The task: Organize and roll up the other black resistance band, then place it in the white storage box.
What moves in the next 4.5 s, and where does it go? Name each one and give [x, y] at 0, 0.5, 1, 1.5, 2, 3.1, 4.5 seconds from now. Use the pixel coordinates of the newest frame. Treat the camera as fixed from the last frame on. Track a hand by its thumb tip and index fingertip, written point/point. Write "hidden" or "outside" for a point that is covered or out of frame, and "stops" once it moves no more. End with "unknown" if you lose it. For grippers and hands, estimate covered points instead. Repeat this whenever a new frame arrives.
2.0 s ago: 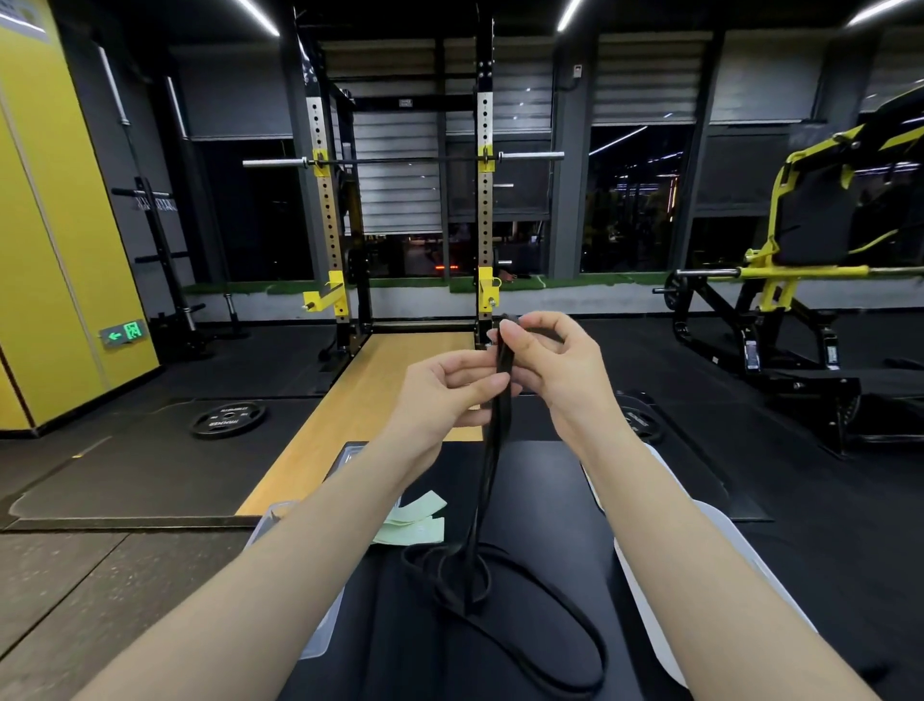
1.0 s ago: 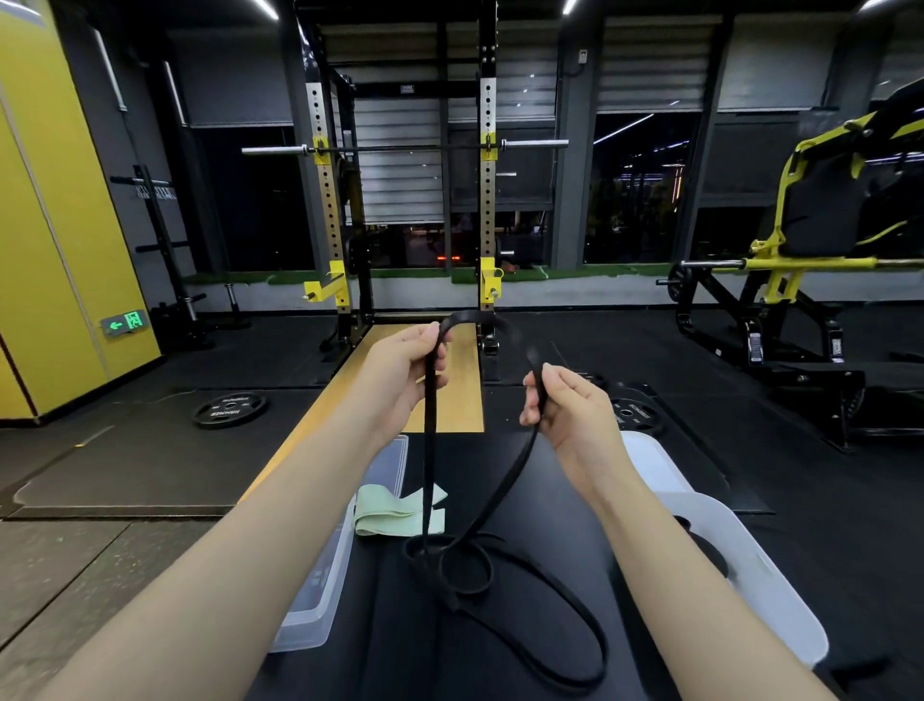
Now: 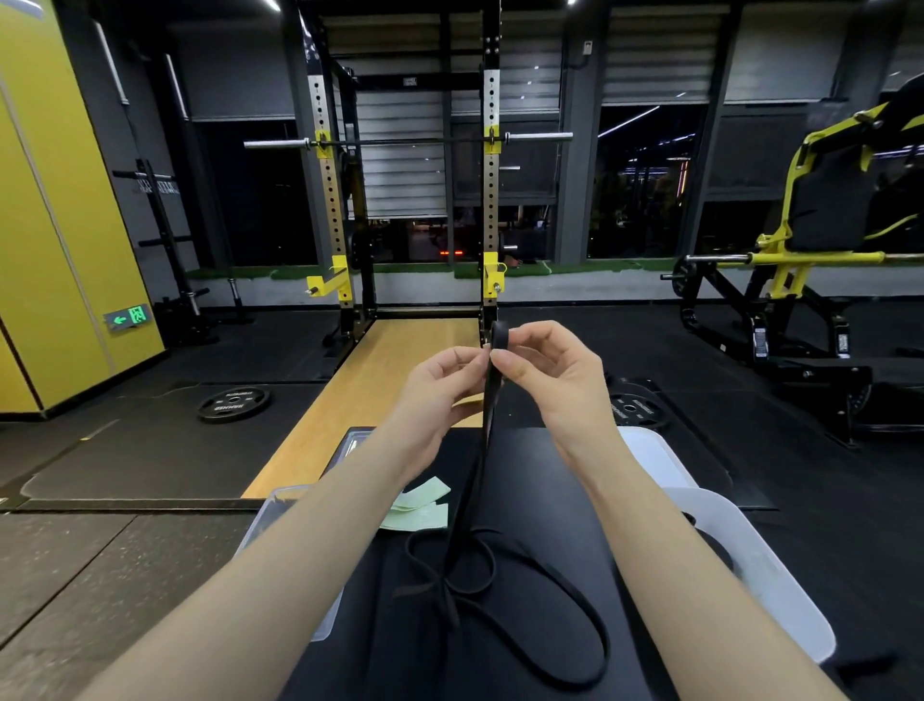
thin black resistance band: [465, 513] [454, 516] [440, 526] [464, 517] [472, 509] [458, 509] [497, 525]
left hand: [487, 356]/[504, 363] [490, 382]/[492, 362] [479, 386]/[483, 373] [492, 404]/[496, 378] [478, 388]/[488, 374] [491, 336]/[498, 332] [515, 423]/[532, 418]
right hand: [490, 358]/[507, 343] [482, 362]/[488, 332] [471, 370]/[473, 336] [478, 360]/[491, 337] [488, 402]/[477, 378] [466, 412]/[466, 414] [516, 355]/[508, 372]

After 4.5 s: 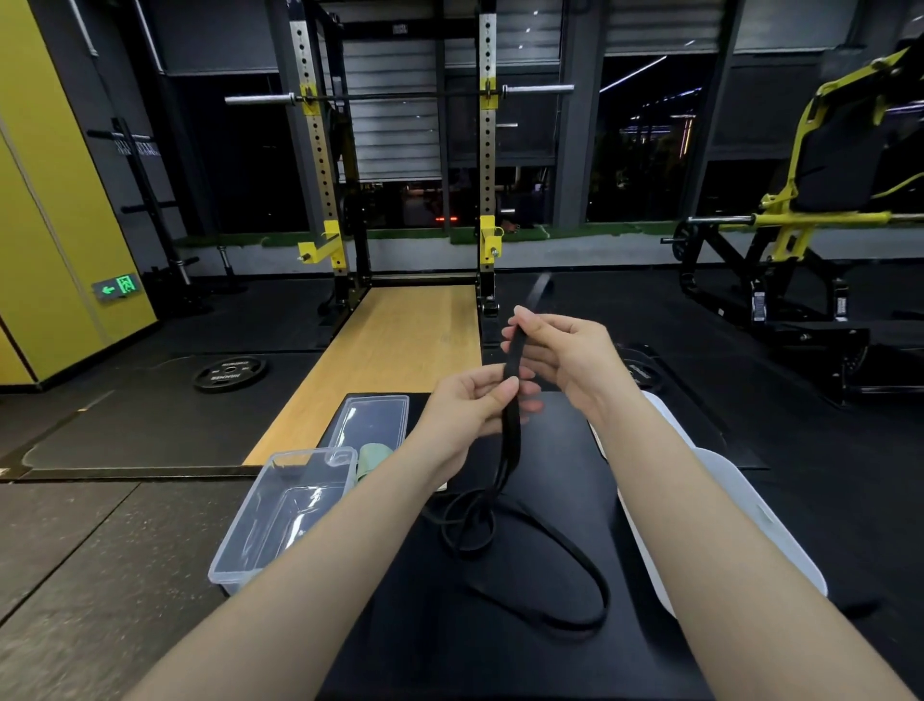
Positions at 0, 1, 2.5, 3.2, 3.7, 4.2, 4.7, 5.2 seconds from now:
thin black resistance band: [498, 484] [482, 468] [487, 470] [478, 475] [494, 479] [479, 473] [474, 472] [495, 485]
left hand: [516, 382]/[534, 376] [504, 357]/[517, 345] [491, 406]/[489, 406] [486, 432]/[491, 431] [496, 428]/[500, 428] [481, 418]/[490, 413] [482, 400]/[493, 403] [499, 430]/[498, 435]
right hand: [517, 310]/[508, 328] [505, 380]/[492, 387] [484, 427]/[484, 426] [483, 413]/[486, 415] [483, 413]/[488, 414] [492, 411]/[480, 431] [478, 428]/[480, 429] [485, 438]/[493, 443]

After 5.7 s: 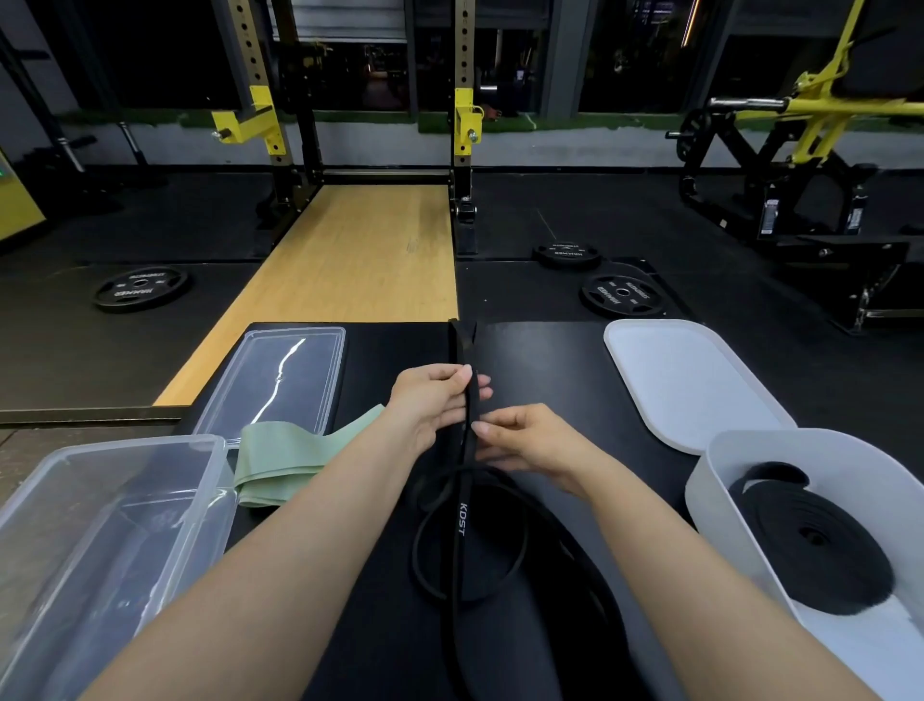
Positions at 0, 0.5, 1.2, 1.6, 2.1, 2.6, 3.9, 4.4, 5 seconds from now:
thin black resistance band: [465, 491] [484, 502] [482, 510] [492, 526] [510, 539] [477, 518] [477, 466] stops
left hand: [469, 370]/[480, 374] [477, 364]/[481, 371] [490, 452]/[486, 444] [481, 429]/[469, 413] [490, 413]/[490, 402] [485, 443]/[476, 431] [471, 409]/[478, 405] [467, 402]/[484, 399] [476, 440]/[483, 436]
right hand: [472, 427]/[460, 428] [476, 437]/[467, 447] [486, 406]/[487, 413] [498, 457]/[495, 471] [503, 509]/[504, 523] [511, 435]/[492, 456] [473, 377]/[472, 400] [471, 436]/[485, 446] [482, 418]/[481, 429]

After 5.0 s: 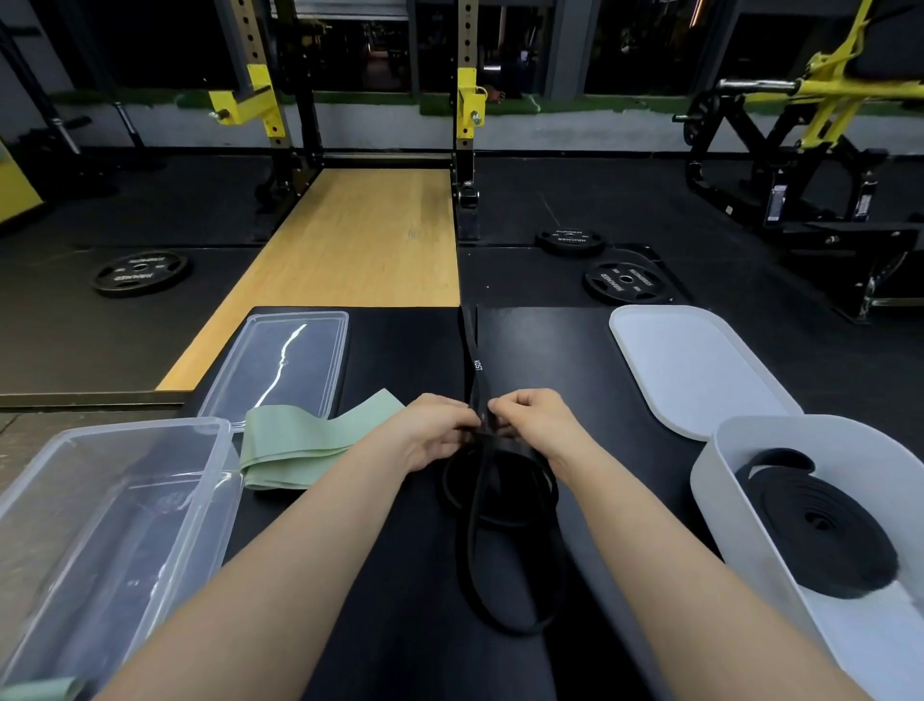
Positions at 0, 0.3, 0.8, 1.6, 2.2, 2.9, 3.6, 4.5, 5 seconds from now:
thin black resistance band: [487, 452] [477, 461] [461, 465] [470, 475] [471, 482] [477, 504] [489, 514] [481, 496] [491, 470]
left hand: [482, 424]/[489, 421] [454, 434]/[466, 412] [470, 430]/[478, 417] [472, 416]/[475, 401] [475, 446]/[483, 438] [472, 437]/[480, 434] [471, 453]/[488, 443] [470, 399]/[493, 387] [478, 449]/[492, 453]
right hand: [488, 402]/[487, 413] [479, 434]/[476, 430] [484, 415]/[480, 422] [474, 420]/[478, 417] [474, 392]/[476, 395] [478, 458]/[482, 450] [479, 469]/[486, 463] [476, 456]/[466, 454] [490, 437]/[487, 431]

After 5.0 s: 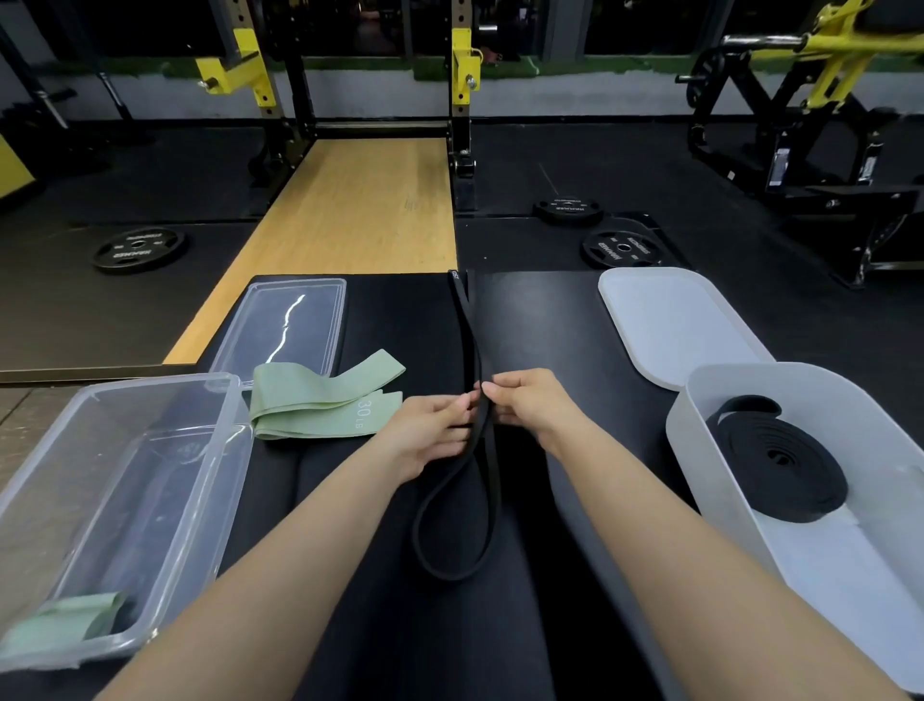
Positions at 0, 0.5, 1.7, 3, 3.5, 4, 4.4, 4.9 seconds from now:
thin black resistance band: [482, 419] [486, 427] [480, 455] [481, 505] [483, 508] [488, 506] [489, 513] [494, 512]
left hand: [469, 400]/[483, 403] [497, 433]/[510, 445] [504, 527]/[484, 511] [512, 624]/[486, 583] [510, 651]/[488, 624] [505, 666]/[493, 644] [508, 660]/[496, 628] [507, 653]/[497, 629]
right hand: [481, 389]/[478, 385] [486, 396]/[486, 384] [488, 545]/[482, 534] [498, 672]/[501, 667] [520, 683]/[518, 656] [535, 691]/[515, 676] [526, 693]/[556, 684] [513, 698]/[529, 645]

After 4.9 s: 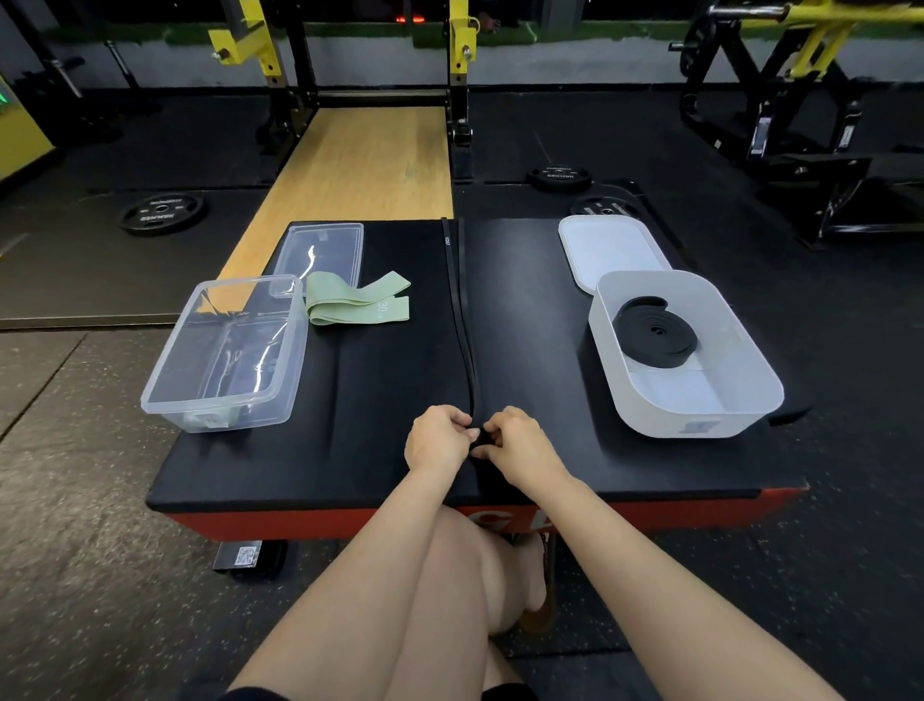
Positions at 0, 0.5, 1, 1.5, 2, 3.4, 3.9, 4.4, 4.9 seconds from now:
right hand: [475, 446]/[487, 427] [473, 433]/[484, 423] [482, 441]/[473, 425] [474, 433]/[487, 417] [477, 439]/[475, 425] [473, 439]/[474, 418] [467, 440]/[483, 406] [467, 431]/[477, 410] [476, 442]/[467, 412]

